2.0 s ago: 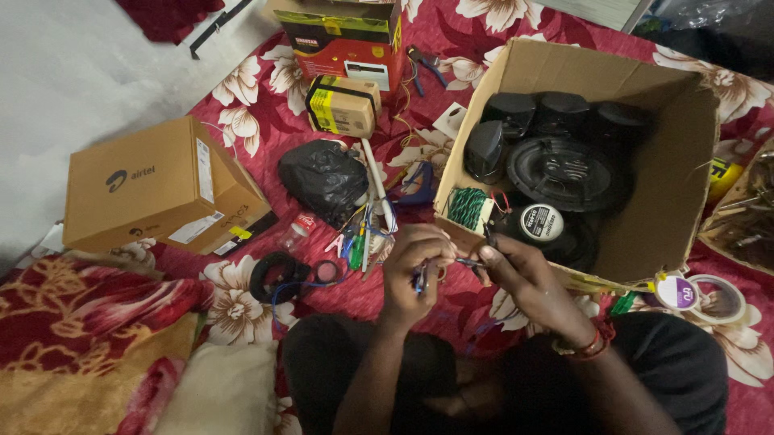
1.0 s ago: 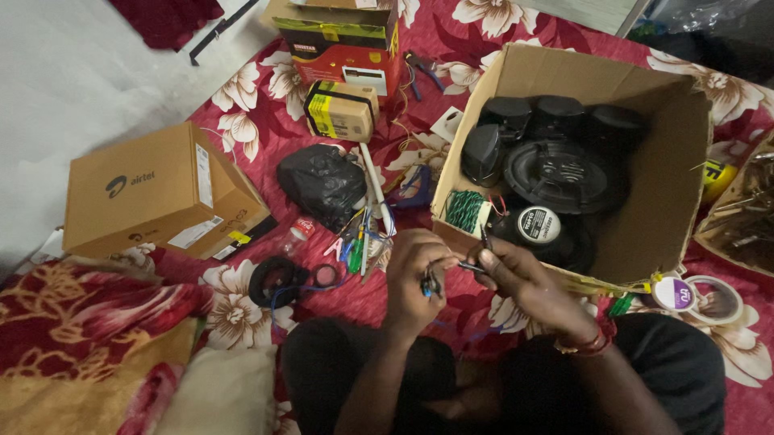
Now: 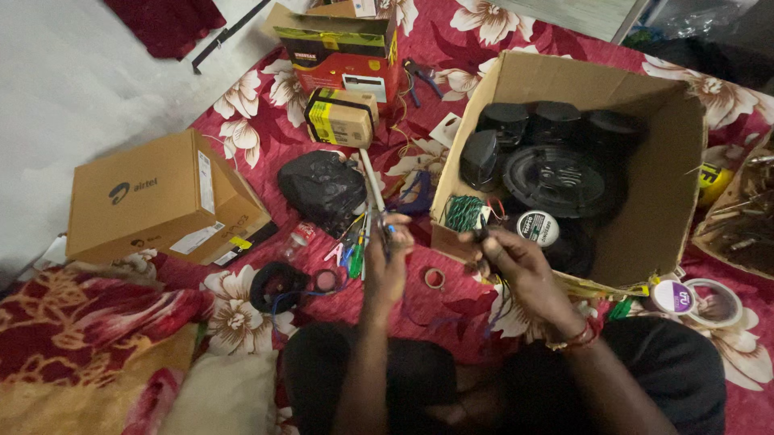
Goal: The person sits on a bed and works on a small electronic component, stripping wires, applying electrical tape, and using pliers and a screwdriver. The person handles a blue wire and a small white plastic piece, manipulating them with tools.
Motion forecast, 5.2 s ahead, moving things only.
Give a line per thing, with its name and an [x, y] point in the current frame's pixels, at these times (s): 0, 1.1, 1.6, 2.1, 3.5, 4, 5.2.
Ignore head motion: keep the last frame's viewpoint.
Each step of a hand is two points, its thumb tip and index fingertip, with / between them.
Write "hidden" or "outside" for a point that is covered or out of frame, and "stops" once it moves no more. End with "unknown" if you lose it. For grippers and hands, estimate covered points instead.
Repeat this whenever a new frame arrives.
blue wire with white plug: [493, 290] [450, 246] [415, 190] [466, 225] [520, 222] [492, 237] [571, 226]
blue-handled wire stripper: [386, 234] hidden [399, 307] stops
left hand: [405, 233]/[405, 221] [402, 220]/[407, 214] [310, 119]/[317, 100] [449, 219]/[451, 194] [447, 243]/[443, 237] [381, 235]/[390, 237] [467, 266]/[461, 251]
right hand: [485, 242]/[464, 245] [471, 266]/[450, 283] [456, 300]/[442, 303] [477, 256]/[461, 249] [718, 210]/[703, 212] [670, 195]/[674, 196] [467, 275]/[477, 229]

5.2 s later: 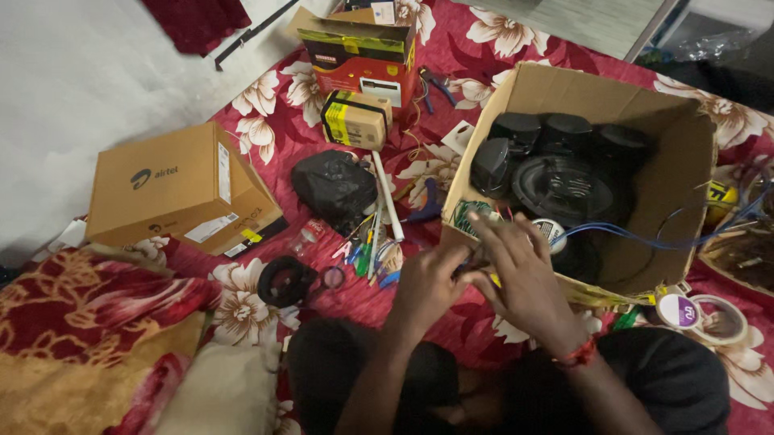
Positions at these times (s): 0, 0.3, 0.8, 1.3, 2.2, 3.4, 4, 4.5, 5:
blue wire with white plug: [574, 232] [507, 244] [558, 224] [471, 256] [619, 278] [485, 262] [448, 243] [458, 210] [455, 230]
left hand: [473, 268]/[468, 253] [449, 260]/[446, 250] [412, 235]/[403, 227] [444, 248]/[437, 244] [465, 282]/[436, 232] [446, 274]/[449, 277] [383, 241]/[397, 252] [404, 230]/[407, 218] [411, 236]/[415, 229]
right hand: [473, 274]/[484, 230] [535, 250]/[539, 250] [756, 216]/[727, 216] [475, 289]/[489, 233] [757, 209]/[720, 218] [519, 271]/[524, 255] [476, 287]/[461, 278] [494, 265]/[474, 261] [489, 278]/[482, 255]

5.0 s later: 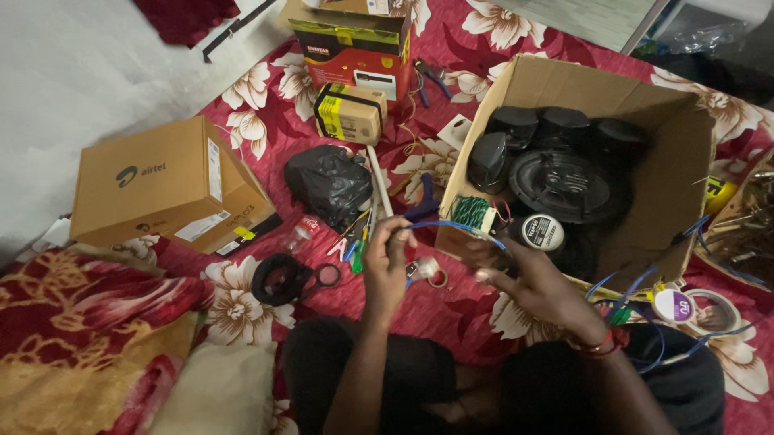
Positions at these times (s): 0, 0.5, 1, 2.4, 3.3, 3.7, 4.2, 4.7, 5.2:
blue wire with white plug: [450, 225] [459, 266] [448, 236] [476, 292] [403, 210] [434, 227] [459, 268] [455, 262] [443, 297]
left hand: [405, 232]/[409, 225] [459, 289]/[451, 251] [393, 294]/[430, 273] [452, 321]/[428, 320] [302, 235]/[330, 257] [380, 238]/[394, 262] [430, 259]/[427, 291] [422, 253]/[426, 288] [438, 265]/[450, 290]
right hand: [484, 274]/[478, 250] [492, 266]/[488, 269] [526, 229]/[532, 219] [519, 248]/[515, 243] [470, 349]/[457, 300] [484, 309]/[477, 298] [482, 260]/[485, 240] [480, 271]/[458, 242] [479, 292]/[441, 254]

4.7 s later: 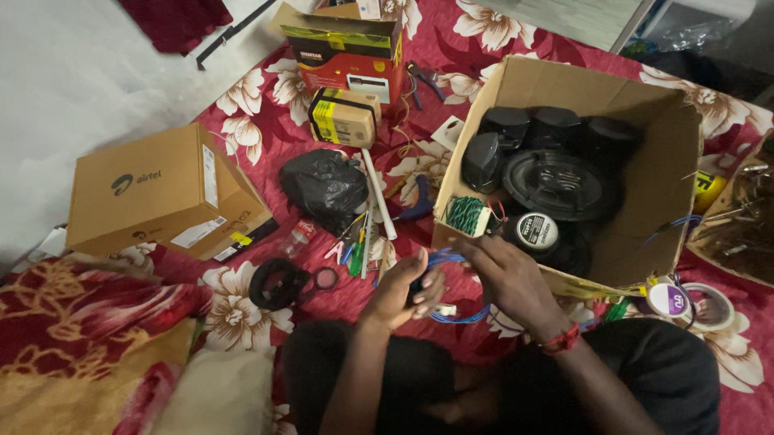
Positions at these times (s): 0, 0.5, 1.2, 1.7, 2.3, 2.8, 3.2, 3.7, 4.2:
blue wire with white plug: [450, 260] [439, 296] [454, 273] [446, 270] [361, 227] [439, 261] [428, 272] [356, 237] [429, 249]
left hand: [417, 252]/[422, 286] [433, 263]/[445, 288] [425, 258]/[416, 283] [423, 253]/[429, 266] [314, 229]/[327, 242] [419, 247]/[422, 262] [406, 261]/[412, 284] [309, 234]/[326, 253] [428, 259]/[436, 273]
right hand: [475, 268]/[453, 241] [474, 289]/[436, 252] [466, 273]/[476, 263] [463, 278]/[464, 237] [518, 288]/[502, 270] [463, 284]/[469, 245] [473, 270]/[476, 263] [558, 282]/[546, 263] [453, 297]/[458, 266]

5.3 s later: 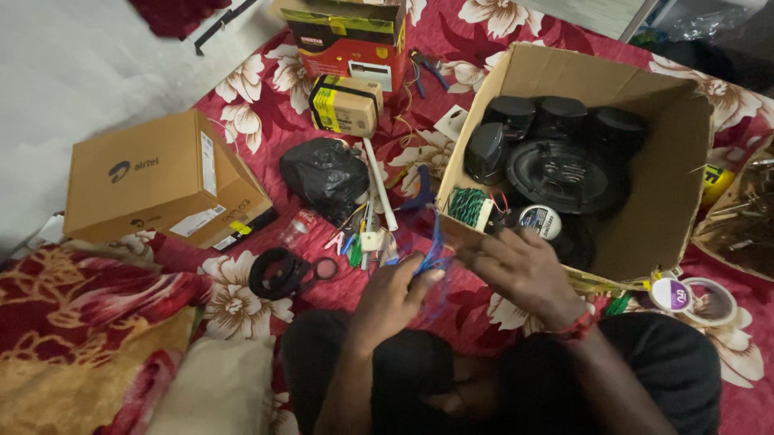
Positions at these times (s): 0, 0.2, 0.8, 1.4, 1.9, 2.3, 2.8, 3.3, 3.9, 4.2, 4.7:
blue wire with white plug: [433, 266] [408, 240] [396, 238] [350, 221] [441, 233] [431, 248] [453, 277] stops
left hand: [438, 274]/[426, 269] [399, 259]/[404, 260] [378, 251]/[392, 266] [323, 226]/[339, 242] [435, 251]/[448, 257] [424, 241]/[432, 255] [440, 252]/[446, 271] [443, 254]/[444, 251] [443, 252]/[453, 250] [434, 243]/[440, 258] [428, 235]/[431, 256]
right hand: [479, 272]/[472, 256] [507, 268]/[512, 251] [503, 224]/[489, 207] [524, 284]/[502, 256] [449, 307]/[448, 280] [471, 290]/[462, 264] [451, 274]/[453, 223] [461, 265]/[457, 253] [486, 233]/[472, 252] [479, 238]/[469, 250] [480, 233]/[463, 253]

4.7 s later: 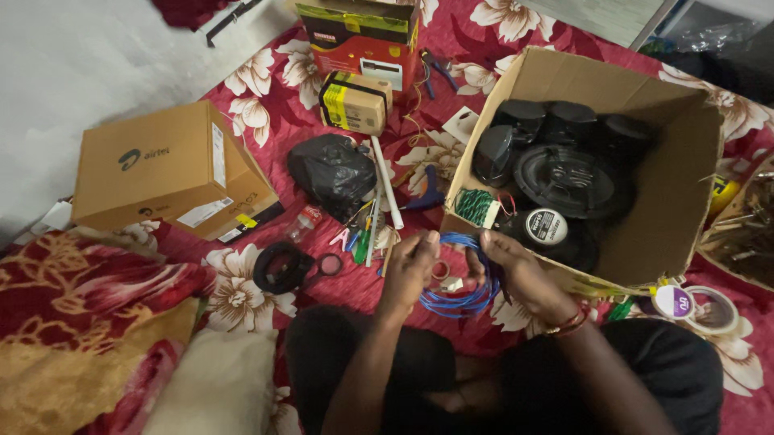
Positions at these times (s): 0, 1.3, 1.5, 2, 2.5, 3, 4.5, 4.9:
blue wire with white plug: [457, 277] [434, 295] [430, 284] [448, 268] [435, 267] [424, 269] [441, 302] [442, 303]
left hand: [432, 235]/[434, 256] [403, 268]/[401, 286] [405, 254]/[405, 275] [435, 230]/[433, 258] [419, 246]/[416, 244] [407, 234]/[411, 231] [412, 244]/[408, 236] [416, 258]/[398, 256]
right hand: [485, 234]/[466, 253] [449, 318]/[442, 300] [449, 295]/[445, 293] [458, 254]/[456, 251] [441, 293]/[438, 278] [441, 307]/[428, 299] [455, 261]/[457, 243] [466, 283]/[456, 266]

